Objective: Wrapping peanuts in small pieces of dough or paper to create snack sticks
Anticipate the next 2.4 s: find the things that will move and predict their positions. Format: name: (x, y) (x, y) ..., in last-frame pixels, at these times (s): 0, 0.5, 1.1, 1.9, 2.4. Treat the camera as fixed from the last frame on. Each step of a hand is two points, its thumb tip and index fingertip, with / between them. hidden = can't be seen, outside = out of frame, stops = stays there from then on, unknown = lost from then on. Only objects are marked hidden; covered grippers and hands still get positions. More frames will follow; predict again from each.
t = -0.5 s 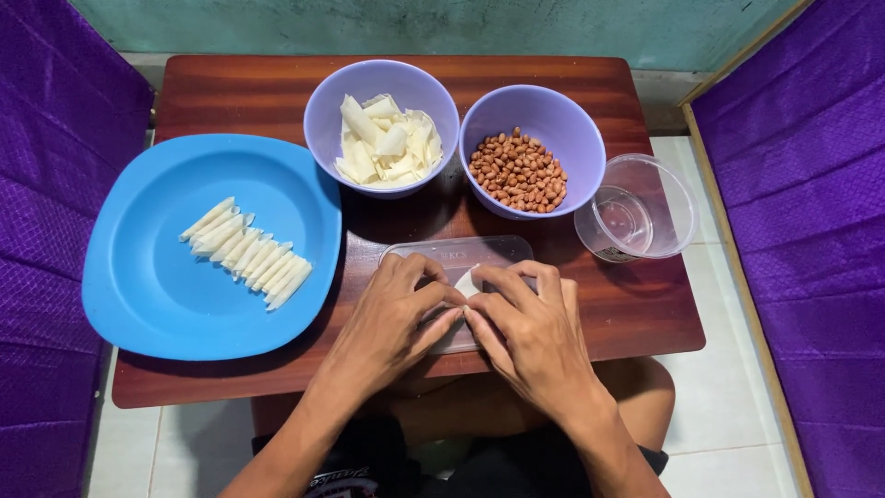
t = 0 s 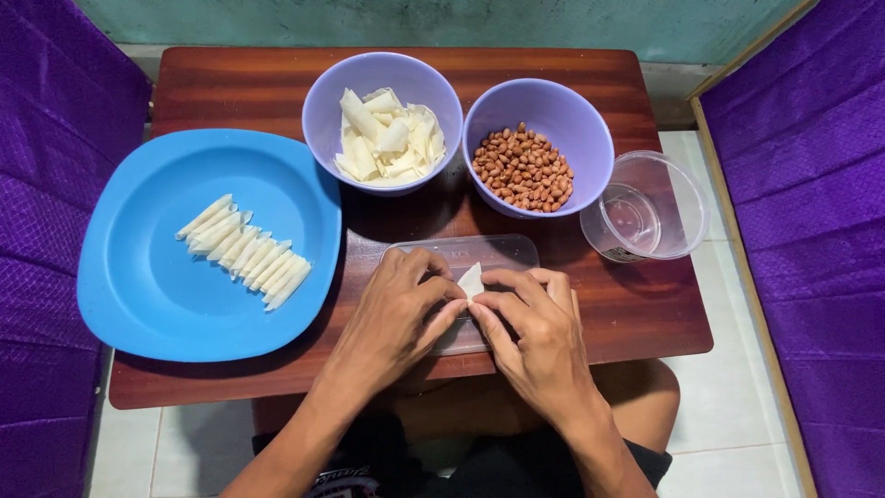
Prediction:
left hand: (462, 307)/(457, 300) (464, 306)/(464, 298) (465, 299)/(460, 289) (462, 292)/(460, 279) (449, 301)/(452, 289)
right hand: (476, 311)/(475, 298) (474, 304)/(477, 299) (476, 302)/(473, 286) (468, 290)/(473, 285) (466, 300)/(460, 292)

